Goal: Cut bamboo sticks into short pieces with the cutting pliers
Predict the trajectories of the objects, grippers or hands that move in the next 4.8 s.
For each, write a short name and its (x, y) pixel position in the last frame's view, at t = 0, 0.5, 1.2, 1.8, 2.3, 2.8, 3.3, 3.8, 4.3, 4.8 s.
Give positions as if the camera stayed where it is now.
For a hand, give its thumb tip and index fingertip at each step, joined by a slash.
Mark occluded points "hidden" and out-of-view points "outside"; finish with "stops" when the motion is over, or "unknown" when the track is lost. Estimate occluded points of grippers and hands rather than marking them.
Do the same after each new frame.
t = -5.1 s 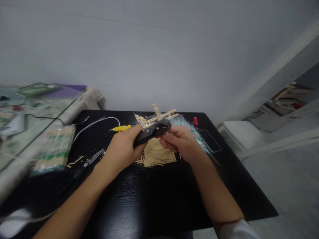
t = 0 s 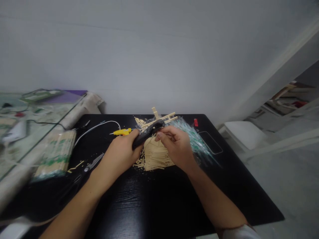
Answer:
black cutting pliers: (146, 133) (141, 136) (134, 154) (131, 154) (129, 152) (130, 148) (131, 125) (126, 121) (69, 102) (91, 111)
long bamboo stick: hidden hidden hidden hidden hidden (138, 148) (146, 138) (152, 131) (128, 130) (130, 146)
short bamboo piece: (159, 132) (157, 130) (156, 129) (151, 150) (150, 149) (154, 138) (158, 133) hidden hidden hidden
left hand: (142, 142)/(138, 144) (145, 145)/(145, 147) (132, 161)/(128, 158) (132, 160)/(125, 158) (130, 158)/(122, 156) (132, 154)/(124, 151) (136, 133)/(123, 139) (133, 133)/(126, 139) (108, 116)/(102, 120) (117, 122)/(111, 129)
right hand: (158, 133)/(158, 137) (157, 133)/(155, 135) (158, 133)/(151, 128) (144, 154)/(145, 159) (145, 153)/(147, 155) (148, 140)/(146, 138) (157, 134)/(150, 132) (169, 123)/(174, 124) (152, 142)/(155, 141) (159, 154)/(155, 155)

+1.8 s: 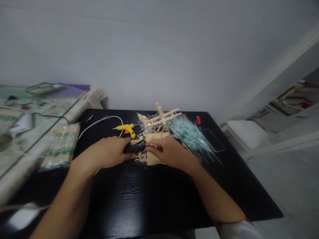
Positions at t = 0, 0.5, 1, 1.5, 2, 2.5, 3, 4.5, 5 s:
black cutting pliers: (134, 149) (132, 146) (133, 142) (135, 120) (130, 116) (76, 94) (97, 104) (108, 103) (115, 105)
long bamboo stick: hidden hidden (141, 143) (150, 133) (155, 126) (133, 124) (134, 140) (137, 150) (148, 132)
short bamboo piece: (154, 145) (153, 144) (157, 133) (161, 128) hidden hidden hidden hidden hidden
left hand: (135, 154)/(128, 152) (132, 153)/(125, 150) (135, 148)/(127, 145) (139, 128)/(127, 133) (137, 128)/(130, 133) (113, 110)/(107, 113) (122, 115)/(116, 122) (128, 116)/(123, 122) (133, 119)/(128, 119)
right hand: (147, 149)/(148, 154) (148, 148)/(150, 150) (151, 135)/(150, 133) (160, 129)/(154, 127) (173, 119)/(178, 120) (155, 137)/(158, 136) (160, 149)/(157, 150) (141, 165)/(136, 162) (149, 150)/(147, 149)

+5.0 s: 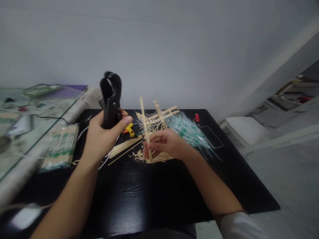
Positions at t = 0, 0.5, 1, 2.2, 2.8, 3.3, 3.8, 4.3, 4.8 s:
black cutting pliers: (112, 104) (150, 134) (151, 137) (143, 165) (141, 165) (142, 165) (131, 170) (140, 177) (141, 179)
long bamboo stick: (146, 129) (160, 115) (160, 118) (156, 162) (150, 170) (150, 171) (149, 171) stops
left hand: (131, 118)/(126, 118) (155, 145)/(155, 130) (152, 145)/(154, 130) (155, 175)/(150, 172) (157, 176)/(150, 176) (156, 177)/(150, 175) (130, 177)/(131, 170) (133, 182)/(136, 169) (131, 183)/(135, 174)
right hand: (147, 147)/(145, 147) (157, 127)/(154, 129) (155, 131)/(151, 129) (154, 175)/(152, 176) (154, 177)/(149, 175) (153, 177)/(150, 177) (151, 178)/(150, 178) (153, 175)/(152, 178) (153, 175)/(155, 180)

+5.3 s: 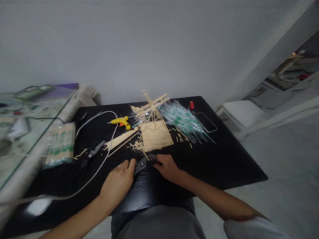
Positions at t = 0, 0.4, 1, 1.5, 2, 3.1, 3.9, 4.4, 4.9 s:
black cutting pliers: (140, 165) (131, 163) (139, 165) (140, 165) (142, 164) (141, 164) (142, 167) (141, 171) (132, 159)
long bamboo stick: (146, 156) (134, 147) (155, 165) (157, 165) (154, 160) (153, 160) (154, 169) (155, 172) (157, 169)
left hand: (124, 170)/(131, 168) (128, 165)/(128, 159) (141, 168)/(137, 171) (142, 167)/(135, 167) (141, 167)/(136, 171) (138, 166)/(134, 170) (137, 167)/(132, 176) (139, 170)/(132, 179) (130, 159)/(123, 173)
right hand: (151, 162)/(154, 168) (158, 161)/(156, 159) (148, 162)/(149, 159) (151, 163)/(152, 158) (151, 164)/(154, 164) (151, 165)/(153, 172) (153, 174)/(154, 156) (152, 180)/(145, 162) (154, 176)/(148, 158)

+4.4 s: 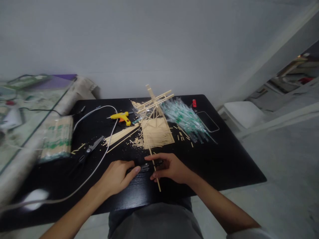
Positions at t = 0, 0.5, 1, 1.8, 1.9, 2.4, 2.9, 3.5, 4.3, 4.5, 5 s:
black cutting pliers: (141, 168) (132, 155) (140, 137) (146, 145) (147, 147) (149, 152) (149, 153) (129, 162) (137, 164) stops
left hand: (139, 167)/(131, 176) (130, 156)/(122, 169) (147, 148)/(144, 151) (152, 156)/(150, 158) (152, 156)/(151, 158) (150, 158)/(150, 157) (150, 159)/(150, 158) (121, 168)/(123, 158) (124, 170)/(130, 157) (122, 171)/(127, 159) (117, 169)/(124, 168)
right hand: (153, 178)/(146, 160) (154, 175)/(149, 155) (149, 184)/(143, 170) (149, 167)/(150, 164) (149, 165)/(149, 162) (149, 161)/(147, 161) (149, 162)/(148, 163) (149, 163)/(147, 156) (153, 161)/(148, 153) stops

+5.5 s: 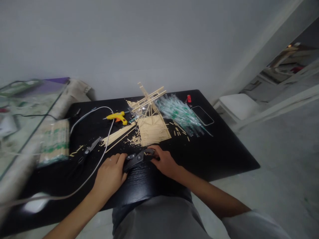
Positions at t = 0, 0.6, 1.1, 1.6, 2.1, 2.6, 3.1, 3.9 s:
black cutting pliers: (135, 161) (130, 160) (136, 161) (136, 161) (134, 157) (136, 154) (141, 151) (138, 116)
long bamboo stick: hidden (146, 156) (147, 154) (147, 154) (149, 156) (155, 152) hidden hidden
left hand: (121, 166)/(125, 159) (131, 160)/(127, 169) (136, 162)/(132, 169) (135, 164)/(130, 169) (132, 159)/(127, 171) (132, 157)/(129, 170) (138, 154)/(137, 156) (133, 122)/(129, 117)
right hand: (149, 159)/(147, 149) (165, 150)/(164, 150) (147, 155)/(146, 161) (147, 156)/(147, 163) (149, 157)/(147, 162) (155, 153)/(152, 156) (153, 147)/(152, 153) (153, 106)/(152, 117)

